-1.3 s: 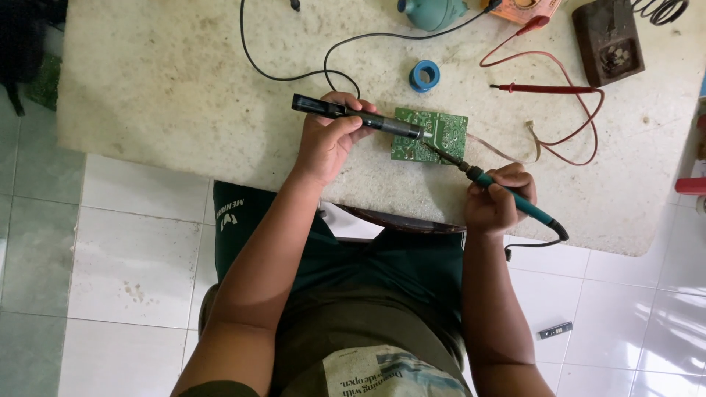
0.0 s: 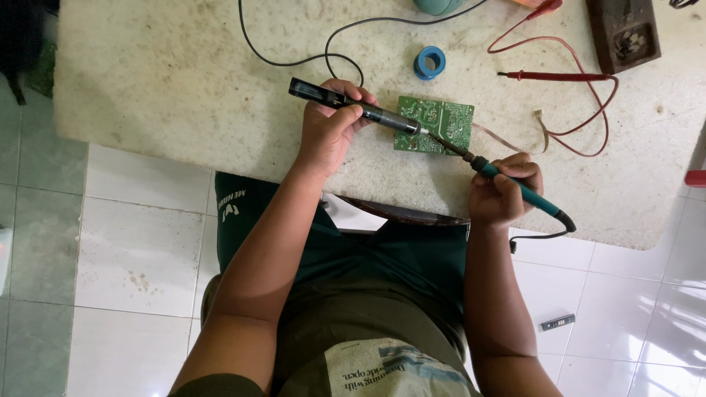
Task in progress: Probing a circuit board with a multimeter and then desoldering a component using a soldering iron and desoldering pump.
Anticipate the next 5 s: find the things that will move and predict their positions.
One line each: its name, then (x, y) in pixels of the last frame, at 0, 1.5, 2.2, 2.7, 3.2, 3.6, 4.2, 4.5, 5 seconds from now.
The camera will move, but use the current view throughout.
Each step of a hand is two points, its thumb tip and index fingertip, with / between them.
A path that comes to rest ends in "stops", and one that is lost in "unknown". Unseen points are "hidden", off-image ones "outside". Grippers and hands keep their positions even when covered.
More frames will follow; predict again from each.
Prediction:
black desoldering pump: (356, 107) (350, 107) (325, 120) (324, 126) (321, 124) (332, 118) (334, 106) (317, 107) (313, 102)
teal soldering iron: (498, 178) (500, 176) (501, 174) (501, 173) (501, 174) (502, 173) (482, 173) (468, 175) (469, 177)
left hand: (361, 106)/(353, 98) (352, 105)/(345, 92) (275, 86)/(315, 124) (261, 92)/(312, 133) (298, 104)/(312, 106) (305, 94)/(325, 103) (326, 87)/(321, 87) (326, 96)/(315, 92) (311, 94)/(306, 88)
right hand: (497, 181)/(508, 179) (500, 178)/(502, 177) (504, 179)/(507, 176) (504, 178)/(507, 176) (504, 178)/(507, 176) (505, 178)/(507, 174) (480, 168)/(488, 171) (467, 168)/(473, 172) (467, 170)/(472, 175)

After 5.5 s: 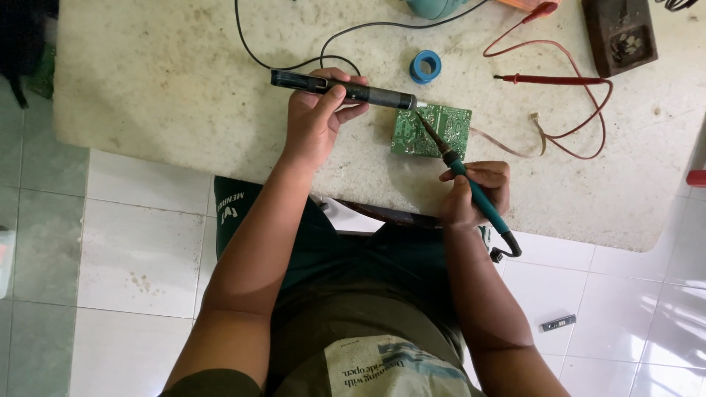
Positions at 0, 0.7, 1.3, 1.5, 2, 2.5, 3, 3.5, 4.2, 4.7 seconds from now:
black desoldering pump: (345, 90) (340, 98) (342, 101) (339, 100) (298, 82) (298, 112) (301, 117) (302, 119) (300, 102) (298, 128)
left hand: (342, 91)/(345, 81) (350, 98)/(349, 91) (353, 101)/(352, 92) (349, 99)/(349, 91) (293, 74)/(300, 64) (233, 93)/(295, 128) (227, 94)/(295, 133) (230, 94)/(298, 132) (291, 77)/(312, 87) (278, 116)/(318, 123)

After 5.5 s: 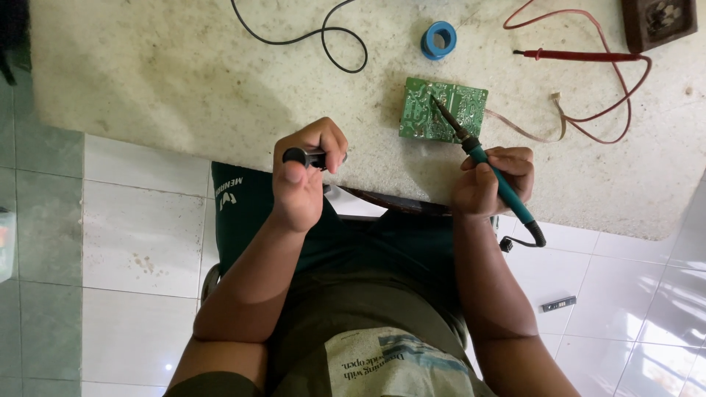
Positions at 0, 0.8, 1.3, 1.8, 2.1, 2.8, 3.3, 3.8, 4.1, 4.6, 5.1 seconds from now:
black desoldering pump: (309, 159) (305, 148) (298, 142) (279, 105) (339, 52) (343, 62) (347, 66) (348, 66) (346, 66) (334, 63) (310, 68)
left hand: (286, 171)/(333, 173) (313, 148)/(315, 131) (327, 147)/(320, 139) (281, 102)/(289, 90) (342, 50)/(344, 39) (350, 61)/(353, 50) (357, 66)/(361, 56) (357, 66)/(362, 57) (357, 67)/(362, 57) (346, 62)/(349, 56) (320, 78)/(322, 69)

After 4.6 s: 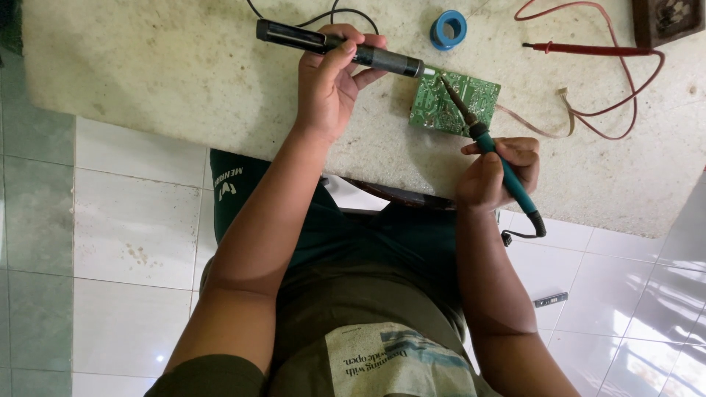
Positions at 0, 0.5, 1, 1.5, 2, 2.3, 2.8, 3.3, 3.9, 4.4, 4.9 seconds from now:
black desoldering pump: (342, 49) (317, 53) (338, 99) (369, 125) (419, 128) (430, 135) (395, 118) (352, 110) (382, 87) (402, 65) (405, 72)
teal soldering iron: (491, 151) (494, 153) (495, 154) (494, 155) (493, 155) (493, 155) (498, 155) (553, 167) (545, 172) (528, 168) (522, 171)
left hand: (355, 49)/(358, 42) (327, 64)/(329, 55) (268, 71)/(344, 91) (327, 133)/(409, 143) (424, 134)/(417, 157) (429, 150)/(424, 123) (406, 134)/(412, 125) (371, 114)/(367, 107) (388, 89)/(392, 76) (396, 72)/(396, 55) (410, 77)/(413, 63)
right hand: (493, 155)/(496, 154) (497, 158)/(501, 154) (496, 160)/(500, 154) (494, 158)/(499, 157) (495, 158)/(499, 157) (496, 157)/(499, 156) (500, 157)/(503, 157) (558, 175)/(564, 174) (550, 180)/(555, 172) (524, 167)/(534, 169) (515, 165)/(524, 174)

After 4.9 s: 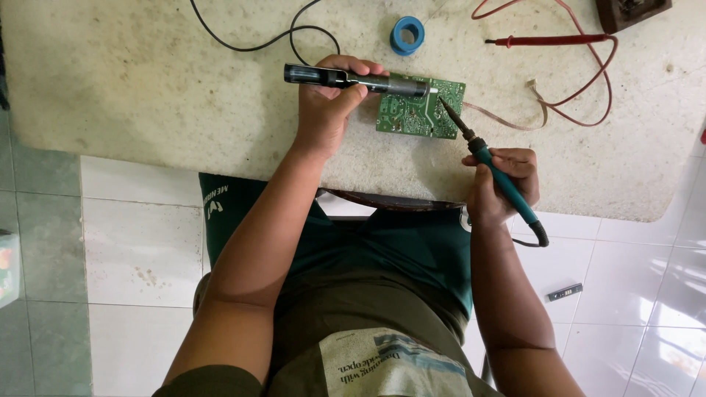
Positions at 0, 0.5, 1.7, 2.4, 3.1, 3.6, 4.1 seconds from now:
black desoldering pump: (357, 82) (357, 84) (337, 78) (281, 98) (282, 89) (282, 89) (268, 99)
left hand: (366, 86)/(366, 73) (366, 89)/(366, 75) (338, 83)/(317, 57) (268, 104)/(206, 93) (299, 140)/(273, 126) (338, 161)/(323, 153) (302, 104)/(285, 107)

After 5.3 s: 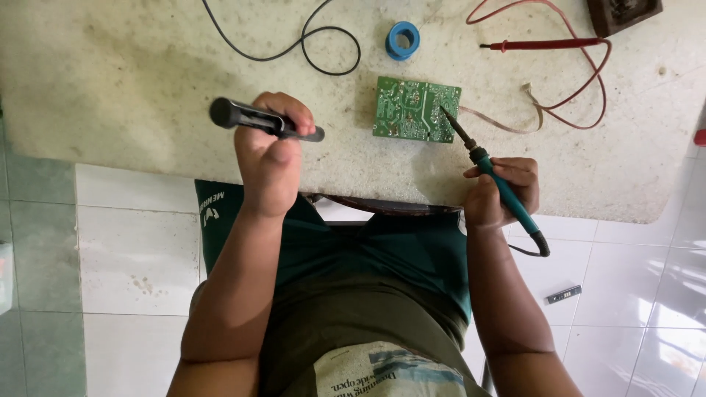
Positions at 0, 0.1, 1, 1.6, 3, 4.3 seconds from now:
black desoldering pump: (268, 122) (280, 122) (344, 143) (336, 146) (343, 122) (364, 137)
teal soldering iron: (493, 175) (493, 175) (493, 176) (493, 177) (498, 175) (503, 192)
left hand: (293, 140)/(301, 118) (269, 136)/(307, 120) (353, 150)/(362, 157) (341, 153)/(331, 129) (353, 119)/(348, 106) (376, 138)/(370, 126)
right hand: (487, 173)/(495, 174) (487, 172)/(494, 175) (487, 173)/(494, 174) (488, 173)/(495, 176) (493, 174)/(504, 170) (499, 188)/(506, 190)

